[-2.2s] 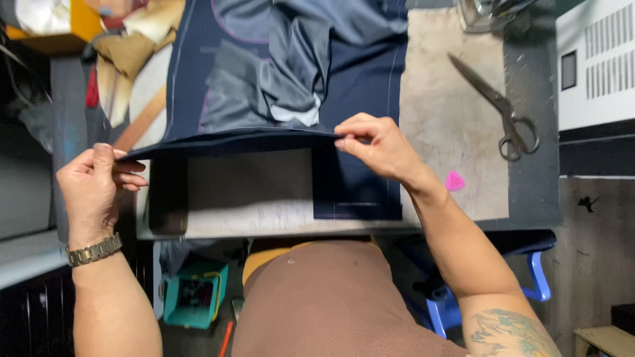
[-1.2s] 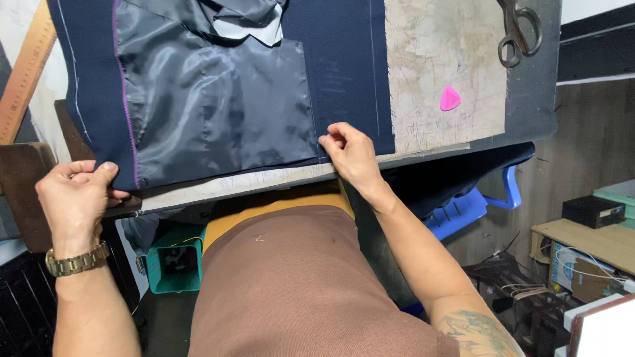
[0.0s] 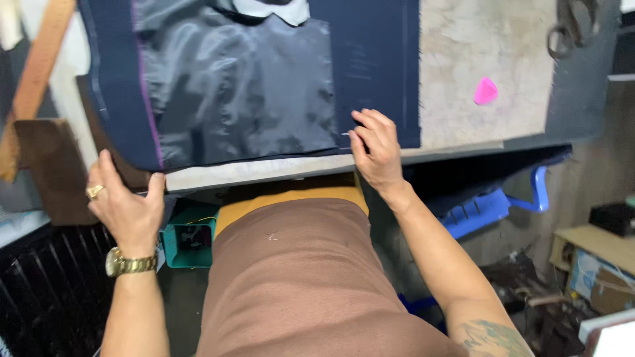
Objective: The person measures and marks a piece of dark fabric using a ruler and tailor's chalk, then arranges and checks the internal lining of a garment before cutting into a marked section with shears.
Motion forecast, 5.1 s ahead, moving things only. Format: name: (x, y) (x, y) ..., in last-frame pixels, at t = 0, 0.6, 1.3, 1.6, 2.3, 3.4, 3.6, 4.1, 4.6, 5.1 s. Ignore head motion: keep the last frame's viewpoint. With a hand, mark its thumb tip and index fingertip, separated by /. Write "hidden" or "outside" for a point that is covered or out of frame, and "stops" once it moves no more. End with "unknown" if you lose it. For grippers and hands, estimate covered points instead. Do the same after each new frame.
navy jacket panel with grey lining: (253, 45) (253, 23) outside (241, 3) (255, 22) (256, 48) (254, 40) (255, 38) outside outside
dark wooden tailor's clapper: (67, 171) (26, 167) (43, 169) stops
left hand: (154, 176)/(103, 153) (84, 202)/(31, 194) (138, 48)/(114, 13) (160, 44)/(138, 1) (125, 130)/(101, 114) (115, 137)/(110, 135) (114, 140)/(113, 137) (147, 128)/(136, 119) (379, 13)/outside outside
right hand: (353, 131)/(354, 133) (348, 130)/(353, 133) (263, 111)/(270, 93) (297, 103)/(299, 95) (375, 82)/(369, 75) (411, 118)/(407, 108) (402, 129)/(399, 119) (405, 121)/(399, 109) (369, 78)/(370, 60) outside

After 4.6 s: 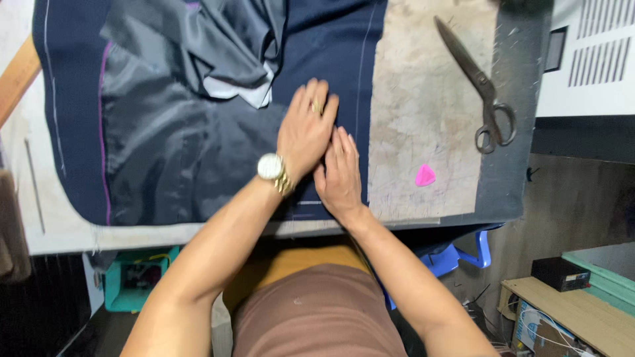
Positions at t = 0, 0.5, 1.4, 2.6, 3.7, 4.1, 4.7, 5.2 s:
navy jacket panel with grey lining: (213, 84) (224, 57) (220, 60) (212, 59) (252, 89) (246, 72) (238, 56) (229, 53)
left hand: (329, 109)/(333, 95) (273, 86)/(286, 71) (251, 33)/(225, 38) (189, 87)/(182, 44) (293, 51)/(286, 49) (283, 50)/(278, 54) (244, 17)/(265, 1) (272, 103)/(280, 75)
right hand: (319, 159)/(321, 144) (302, 89)/(304, 73) (238, 158)/(267, 142) (279, 81)/(288, 82) (318, 215)/(322, 215) (291, 212)/(298, 207) (327, 96)/(329, 86) (289, 116)/(291, 99)

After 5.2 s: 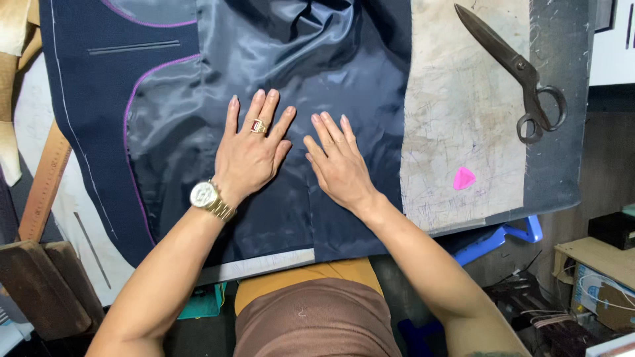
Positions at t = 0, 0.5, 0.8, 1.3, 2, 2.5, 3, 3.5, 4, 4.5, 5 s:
navy jacket panel with grey lining: (238, 99) (236, 110) (238, 120) (243, 120) (245, 122) (242, 120) (240, 121) (241, 128) (247, 125) (240, 127) (236, 121)
left hand: (290, 139)/(293, 109) (294, 143)/(297, 112) (301, 156)/(303, 130) (319, 204)/(317, 168) (322, 217)/(319, 180) (311, 187)/(306, 155) (312, 190)/(306, 157) (345, 102)/(346, 102) (317, 191)/(320, 173) (321, 212)/(318, 181) (322, 212)/(318, 183)
right hand: (309, 149)/(309, 131) (309, 203)/(307, 191) (317, 239)/(317, 229) (346, 235)/(346, 228) (325, 252)/(326, 244) (312, 175)/(312, 172) (329, 201)/(327, 199) (367, 209)/(365, 200) (323, 249)/(323, 242) (323, 248)/(326, 243) (356, 211)/(357, 205)

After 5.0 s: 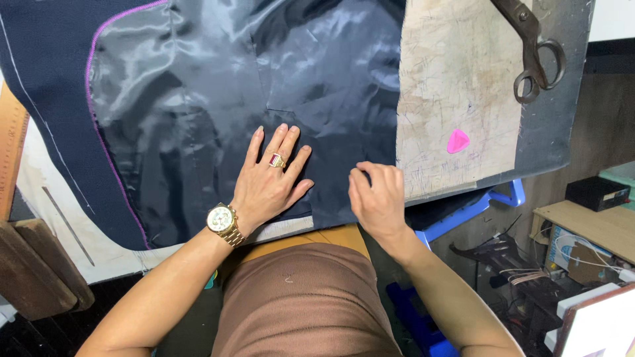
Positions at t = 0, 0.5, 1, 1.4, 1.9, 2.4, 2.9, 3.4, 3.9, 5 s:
navy jacket panel with grey lining: (218, 79) (222, 63) (217, 59) (217, 59) (203, 50) (199, 49) (202, 48) (202, 50) (203, 55) (205, 56)
pink triangular tailor's chalk: (457, 142) (457, 142) (460, 140) (416, 157) (207, 78) (207, 66) (209, 66) (219, 71) (246, 80) (251, 82)
left hand: (315, 177)/(311, 146) (309, 148)/(301, 111) (245, 91)/(250, 80) (340, 167)/(343, 141) (209, 80)/(218, 86) (207, 64)/(217, 72) (209, 65)/(218, 72) (220, 71)/(228, 75) (251, 88)/(249, 65) (249, 88)/(255, 72)
right hand: (351, 175)/(352, 169) (360, 73)/(361, 58) (444, 144)/(461, 133) (408, 157)/(430, 142) (271, 109)/(272, 106) (264, 101)/(268, 102) (262, 99)/(265, 98) (264, 93)/(265, 96) stops

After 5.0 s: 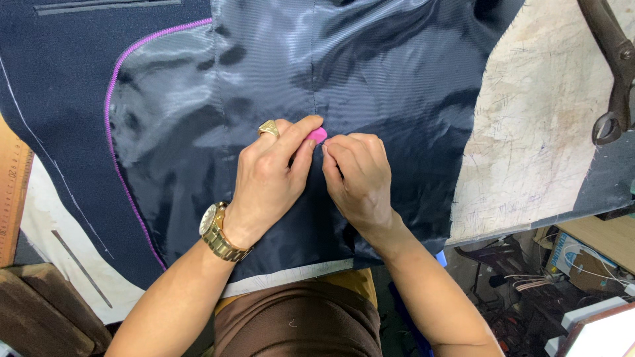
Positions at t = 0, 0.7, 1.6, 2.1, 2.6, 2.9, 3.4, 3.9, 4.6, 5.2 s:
navy jacket panel with grey lining: (248, 84) (253, 85) (267, 87) (267, 87) (264, 87) (261, 82) (247, 79) (241, 81) (239, 84) (243, 96)
pink triangular tailor's chalk: (316, 135) (293, 175) (484, 178) (519, 166) stops
left hand: (310, 138)/(320, 121) (288, 181)/(282, 159) (344, 254)/(348, 239) (391, 204)/(397, 190) (370, 161)/(353, 129) (244, 137)/(242, 134) (202, 139)/(202, 137) (193, 143)/(195, 139) (188, 158)/(189, 145) (316, 154)/(320, 141)
right hand: (326, 143)/(326, 150) (336, 169)/(341, 169) (478, 184)/(475, 180) (464, 153)/(490, 146) (351, 199)/(347, 198) (309, 234)/(311, 235) (321, 198)/(324, 195) (322, 183)/(324, 181) (322, 177)/(326, 174) (341, 156)/(335, 152)

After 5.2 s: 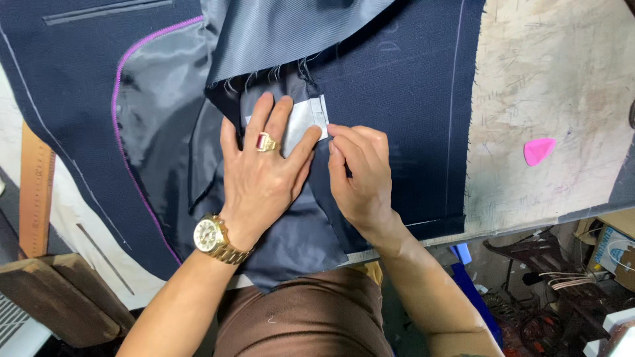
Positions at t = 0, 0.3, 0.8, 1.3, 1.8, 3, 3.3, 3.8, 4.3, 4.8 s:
navy jacket panel with grey lining: (243, 89) (245, 91) (252, 86) (255, 81) (261, 77) stops
left hand: (311, 144)/(314, 131) (296, 149)/(301, 134) (294, 144)/(299, 137) (285, 141)/(291, 134) (310, 119)/(306, 130) (310, 121)/(305, 135) stops
right hand: (337, 145)/(331, 141) (317, 159)/(317, 159) (346, 149)/(354, 145) (327, 164)/(330, 163) (330, 176)/(330, 176) (341, 163)/(359, 150) (341, 165)/(354, 153) (329, 172)/(339, 169) (321, 178)/(330, 173) (310, 193)/(326, 181)

